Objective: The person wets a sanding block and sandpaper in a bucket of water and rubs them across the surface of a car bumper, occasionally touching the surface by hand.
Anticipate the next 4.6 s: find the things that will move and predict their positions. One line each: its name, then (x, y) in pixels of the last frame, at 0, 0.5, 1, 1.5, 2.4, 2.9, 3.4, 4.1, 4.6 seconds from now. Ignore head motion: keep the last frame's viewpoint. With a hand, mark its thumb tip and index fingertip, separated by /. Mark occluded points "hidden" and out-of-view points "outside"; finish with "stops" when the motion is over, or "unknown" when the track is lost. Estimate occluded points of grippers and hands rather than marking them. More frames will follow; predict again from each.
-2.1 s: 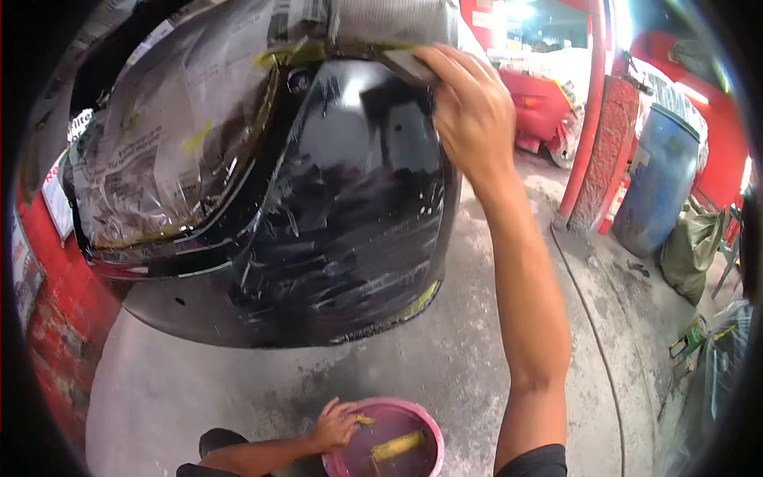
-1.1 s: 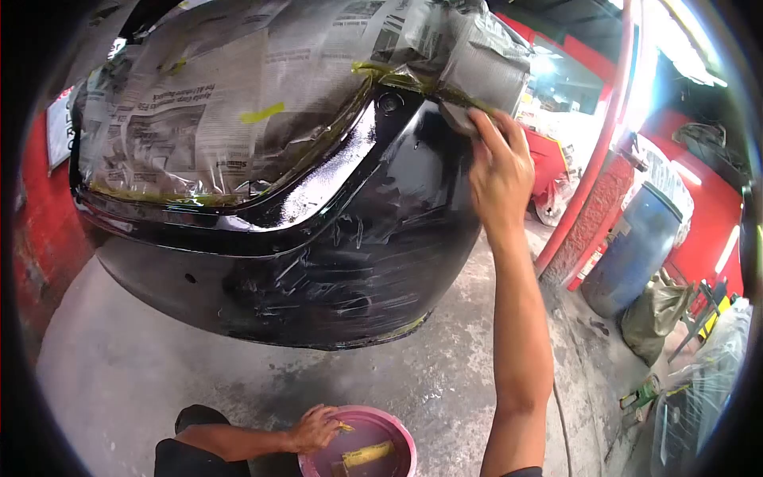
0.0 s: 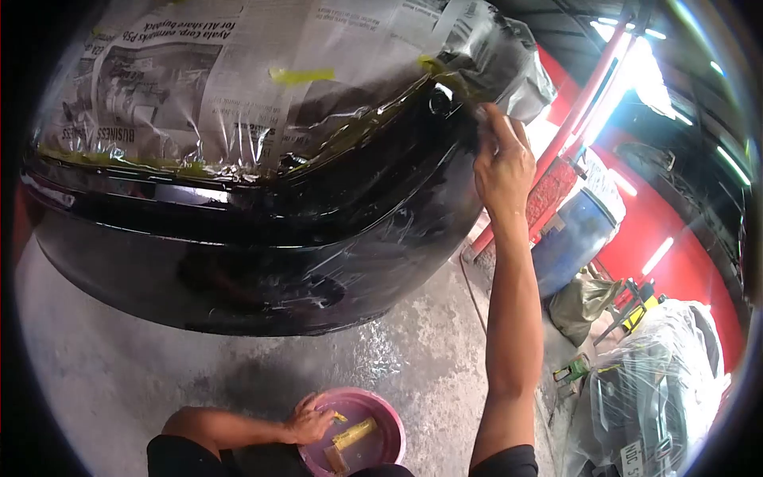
flat grey rubber block: (479, 113) (356, 329) (468, 130) (315, 344) (332, 349) (431, 286) (287, 353) (342, 339) (337, 339)
right hand: (490, 142)/(488, 113) (363, 337)/(359, 323) (471, 167)/(478, 134) (323, 352)/(311, 340) (341, 361)/(333, 345) (418, 295)/(428, 286) (299, 365)/(292, 348) (340, 348)/(331, 335) (348, 349)/(341, 337)

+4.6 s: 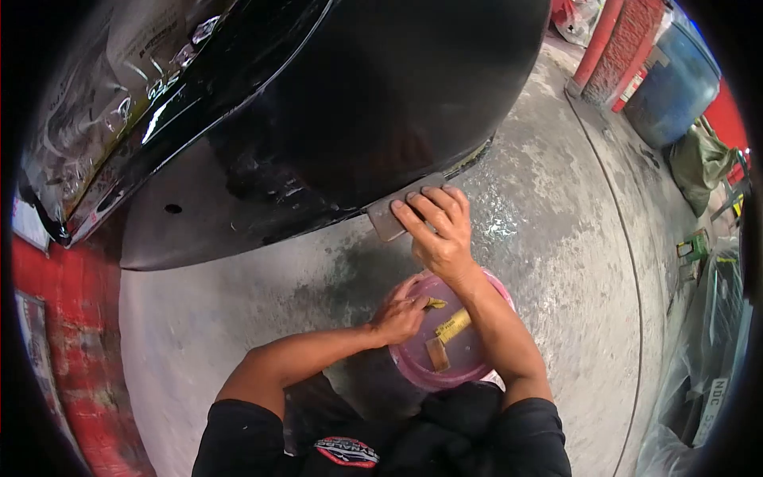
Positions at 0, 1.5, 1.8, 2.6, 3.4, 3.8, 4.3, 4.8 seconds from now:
flat grey rubber block: (401, 209) (444, 291) (455, 293) hidden hidden hidden hidden hidden
yellow sanding block wrapped in sandpaper: (434, 303) hidden (399, 300) (423, 307) (476, 258) (511, 221) (548, 24) (476, 33)
left hand: (423, 312)/(427, 302) (433, 329)/(428, 321) (399, 292)/(394, 288) (424, 295)/(424, 286) (448, 278)/(449, 253) (443, 285)/(452, 264) (436, 280)/(444, 262) (433, 280)/(440, 264)
right hand: (421, 220)/(402, 205) (453, 297)/(444, 280) (455, 291)/(445, 265) (433, 331)/(433, 297) (439, 327)/(435, 312) (502, 234)/(506, 212) (516, 24)/(538, 20) (487, 38)/(518, 19)

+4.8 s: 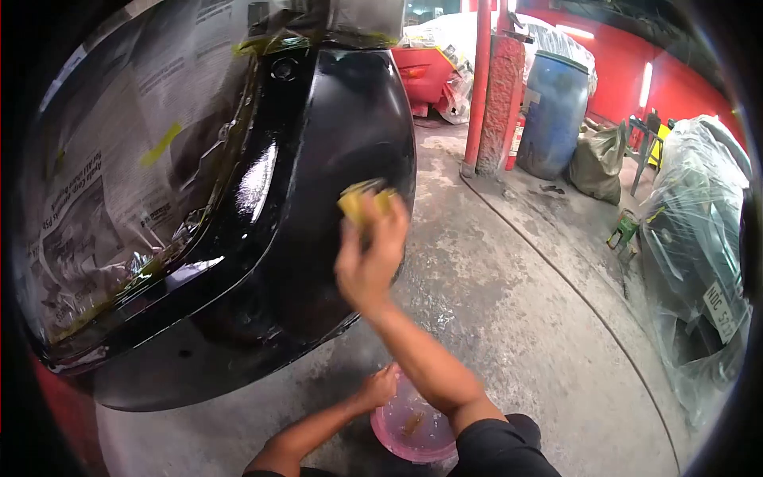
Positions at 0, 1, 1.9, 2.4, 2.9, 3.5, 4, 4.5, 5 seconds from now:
yellow sanding block wrapped in sandpaper: (365, 202) (397, 163) (393, 159) (381, 176) (374, 132) (290, 201) (358, 82) (326, 164) (366, 122)
right hand: (372, 202)/(388, 180) (401, 160)/(415, 149) (380, 169)/(394, 154) (393, 167)/(406, 153) (358, 155)/(366, 128) (300, 187)/(290, 163) (338, 117)/(348, 97) (347, 142)/(355, 123) (356, 130)/(371, 116)

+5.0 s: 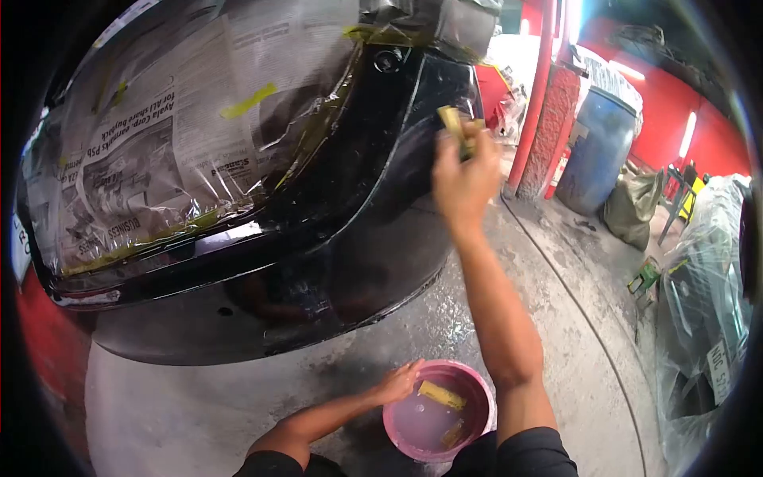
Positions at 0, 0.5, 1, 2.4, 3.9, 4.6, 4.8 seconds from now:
yellow sanding block wrapped in sandpaper: (458, 129) (472, 129) (413, 166) (399, 152) (451, 82) (455, 78) (431, 89)
right hand: (448, 134)/(462, 125) (449, 143)/(461, 133) (430, 167)/(446, 153) (416, 144)/(420, 123) (440, 107)/(447, 91) (442, 103)/(452, 85) (420, 113)/(433, 90)

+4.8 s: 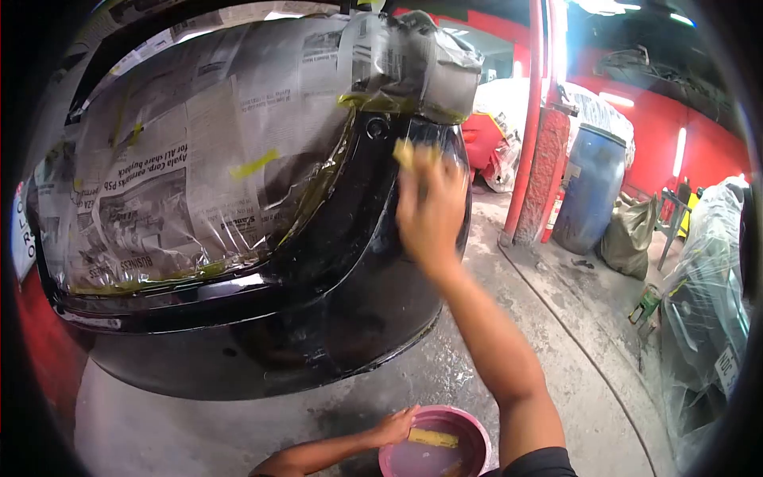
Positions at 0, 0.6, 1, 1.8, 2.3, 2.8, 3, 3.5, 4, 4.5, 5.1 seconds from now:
yellow sanding block wrapped in sandpaper: (415, 156) (395, 224) (458, 187) (474, 240) (403, 333) (457, 350) (445, 403) (412, 426) (428, 360) (442, 279) (429, 320)
left hand: (414, 420)/(416, 407) (414, 420)/(417, 408) (414, 421)/(417, 407) (413, 420)/(416, 408) (412, 422)/(417, 407) (419, 411)/(412, 392) (440, 412)/(441, 394) (414, 422)/(406, 404) (412, 464)/(411, 450) (428, 297)/(454, 281) (417, 336)/(435, 321)
right hand: (406, 179)/(417, 157) (406, 212)/(407, 196) (446, 202)/(454, 191) (462, 249)/(467, 245) (405, 327)/(419, 322) (465, 333)/(455, 333) (451, 382)/(433, 386) (426, 402)/(414, 414) (399, 406)/(402, 405) stops

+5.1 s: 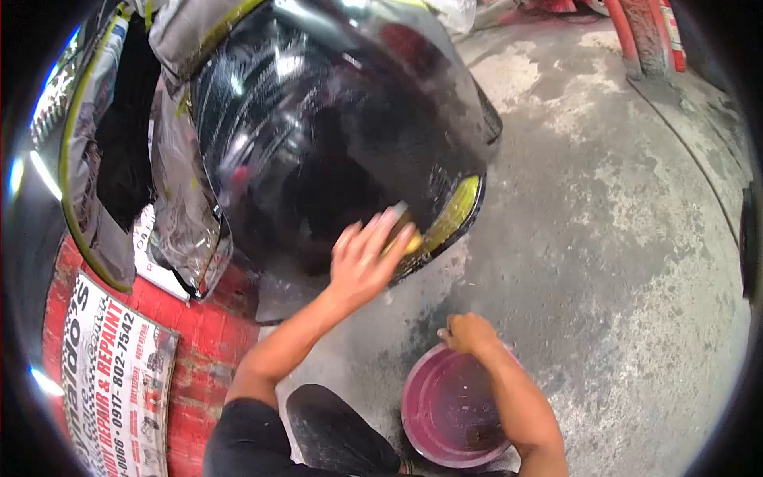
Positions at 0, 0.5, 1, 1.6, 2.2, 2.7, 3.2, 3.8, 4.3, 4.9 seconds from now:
yellow sanding block wrapped in sandpaper: (401, 230) (374, 269) (417, 257) (447, 226) (463, 199) (438, 229) (409, 227) (453, 146) (436, 174) (432, 117)
left hand: (386, 254)/(404, 231) (365, 281)/(375, 270) (403, 276)/(409, 258) (446, 238)/(450, 217) (462, 220)/(468, 195) (449, 241)/(454, 215) (416, 243)/(427, 217) (463, 178)/(461, 156) (453, 192)/(458, 165) (439, 148)/(438, 122)

